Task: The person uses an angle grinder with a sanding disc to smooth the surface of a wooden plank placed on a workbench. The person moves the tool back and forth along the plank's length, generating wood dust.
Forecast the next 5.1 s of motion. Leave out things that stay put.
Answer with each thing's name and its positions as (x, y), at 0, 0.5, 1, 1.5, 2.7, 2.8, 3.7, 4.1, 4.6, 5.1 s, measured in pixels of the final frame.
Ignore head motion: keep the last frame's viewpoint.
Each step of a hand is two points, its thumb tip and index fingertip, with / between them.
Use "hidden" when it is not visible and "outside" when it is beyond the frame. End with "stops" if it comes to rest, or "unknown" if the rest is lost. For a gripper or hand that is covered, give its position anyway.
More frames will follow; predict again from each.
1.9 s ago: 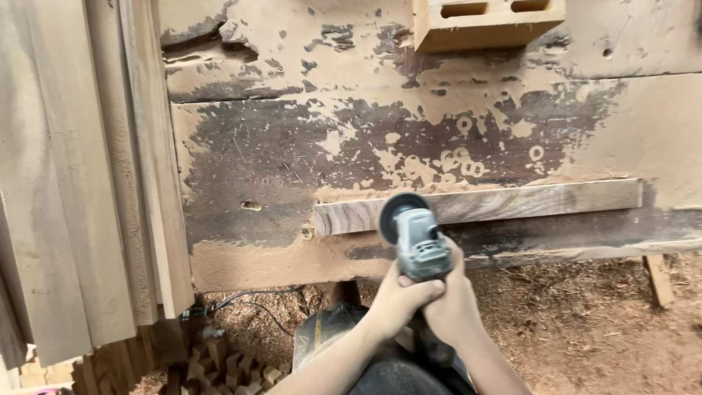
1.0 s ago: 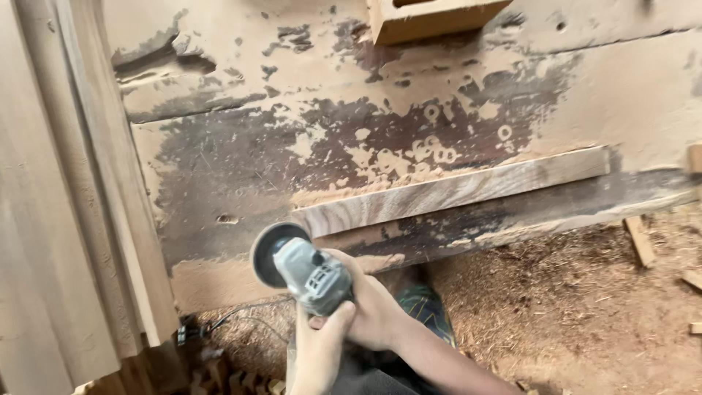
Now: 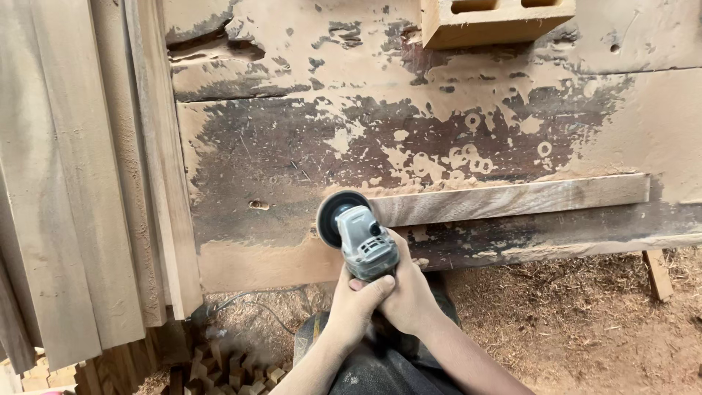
grey angle grinder with sanding disc: (367, 248) (348, 267) (494, 249) (361, 239) (389, 248) (369, 247) (402, 240) (390, 237) (396, 235) (390, 222)
left hand: (388, 280)/(376, 250) (378, 297)/(364, 267) (507, 282)/(500, 258) (381, 271)/(371, 241) (411, 281)/(400, 249) (391, 281)/(380, 248) (420, 275)/(410, 243) (411, 265)/(402, 237) (419, 267)/(417, 241) (415, 257)/(405, 230)
right hand: (351, 282)/(380, 228) (346, 309)/(367, 238) (477, 271)/(516, 238) (348, 277)/(374, 219) (378, 279)/(403, 230) (356, 282)/(380, 229) (389, 270)/(411, 219) (376, 268)/(399, 215) (385, 271)/(412, 218) (383, 256)/(406, 205)

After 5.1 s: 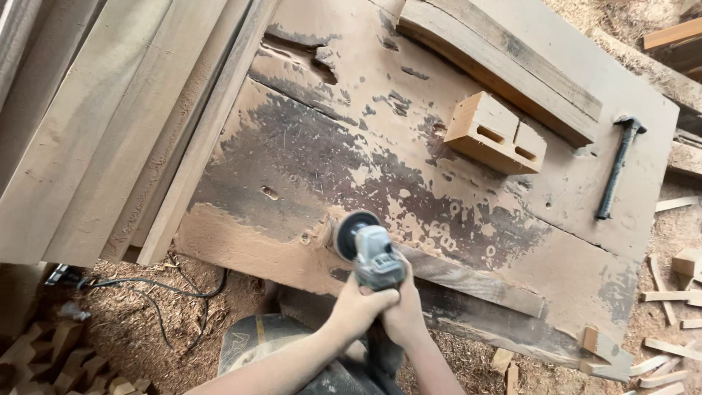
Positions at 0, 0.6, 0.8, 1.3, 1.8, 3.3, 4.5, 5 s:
grey angle grinder with sanding disc: (378, 264) (370, 263) (376, 268) (429, 292) (516, 339) (529, 341) (526, 328) (513, 328)
left hand: (394, 298)/(384, 275) (388, 291)/(380, 270) (390, 294)/(385, 276) (430, 322)/(427, 311) (519, 365)/(513, 357) (532, 371)/(520, 363) (520, 354)/(509, 349) (510, 355)/(496, 350)
right hand: (367, 290)/(394, 255) (358, 287)/(388, 248) (362, 291)/(390, 251) (422, 321)/(456, 289) (516, 364)/(534, 345) (529, 374)/(535, 349) (526, 358)/(536, 339) (511, 359)/(524, 338)

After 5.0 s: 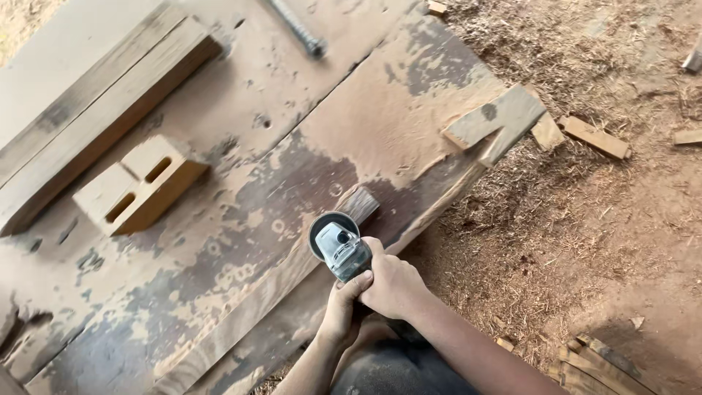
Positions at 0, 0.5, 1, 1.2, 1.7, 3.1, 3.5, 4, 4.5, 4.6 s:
grey angle grinder with sanding disc: (346, 253) (294, 311) (253, 355) (304, 303) (386, 224) (343, 236) (374, 222) (383, 228) (372, 221) (376, 207)
left hand: (364, 277)/(370, 271) (316, 334)/(322, 319) (281, 369)/(296, 345) (325, 325)/(341, 306) (401, 247)/(411, 240) (365, 251)/(376, 239) (399, 234)/(408, 224) (411, 243)/(415, 238) (397, 235)/(405, 227) (403, 227)/(413, 227)
right hand: (361, 285)/(367, 240) (310, 344)/(309, 294) (268, 383)/(267, 330) (315, 336)/(322, 283) (391, 257)/(399, 211) (365, 262)/(357, 219) (383, 250)/(380, 208) (397, 256)/(400, 215) (391, 249)/(391, 208) (398, 239)/(398, 201)

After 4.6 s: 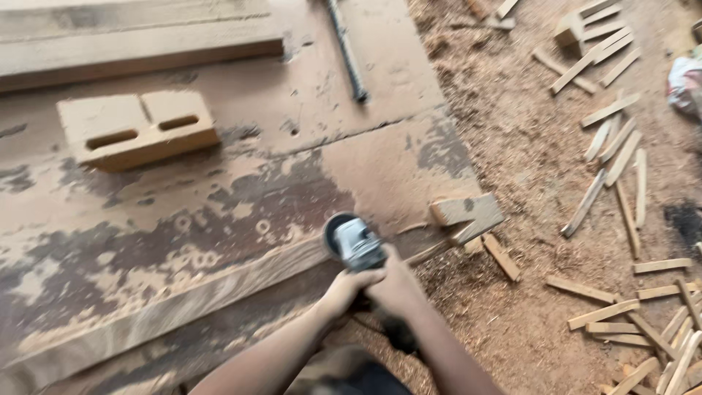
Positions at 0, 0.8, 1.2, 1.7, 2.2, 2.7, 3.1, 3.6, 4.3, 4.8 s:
grey angle grinder with sanding disc: (360, 248) (225, 295) (292, 280) (194, 315) (276, 297) (370, 262) (263, 279) (215, 318) (234, 298) (304, 281)
left hand: (379, 276)/(382, 279) (249, 323)/(262, 305) (300, 310)/(311, 303) (217, 335)/(233, 321) (296, 320)/(306, 307) (382, 285)/(383, 288) (277, 307)/(291, 295) (233, 343)/(248, 324) (255, 329)/(269, 317) (319, 309)/(325, 302)
right hand: (368, 285)/(379, 252) (241, 333)/(252, 283) (294, 314)/(304, 276) (190, 357)/(213, 297) (274, 332)/(291, 281) (372, 287)/(378, 264) (275, 314)/(284, 272) (201, 361)/(223, 299) (231, 342)/(253, 290) (303, 319)/(321, 275)

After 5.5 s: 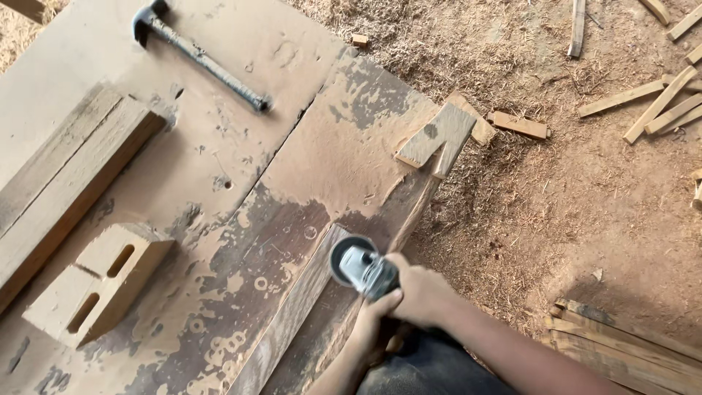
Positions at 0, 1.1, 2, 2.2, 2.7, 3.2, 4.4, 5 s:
grey angle grinder with sanding disc: (370, 273) (314, 250) (289, 339) (263, 379) (299, 317) (372, 230) (270, 375) (307, 310)
left hand: (396, 292)/(397, 282) (401, 250)/(412, 253) (318, 354)/(328, 337) (298, 392)/(305, 366) (326, 330)/(351, 324) (391, 251)/(402, 255) (304, 383)/(310, 362) (338, 317)/(356, 304)
right hand: (385, 301)/(389, 259) (341, 282)/(346, 260) (310, 371)/(307, 323) outside/(285, 365) (326, 344)/(326, 303) (388, 262)/(395, 230) outside/(283, 349) (334, 335)/(328, 292)

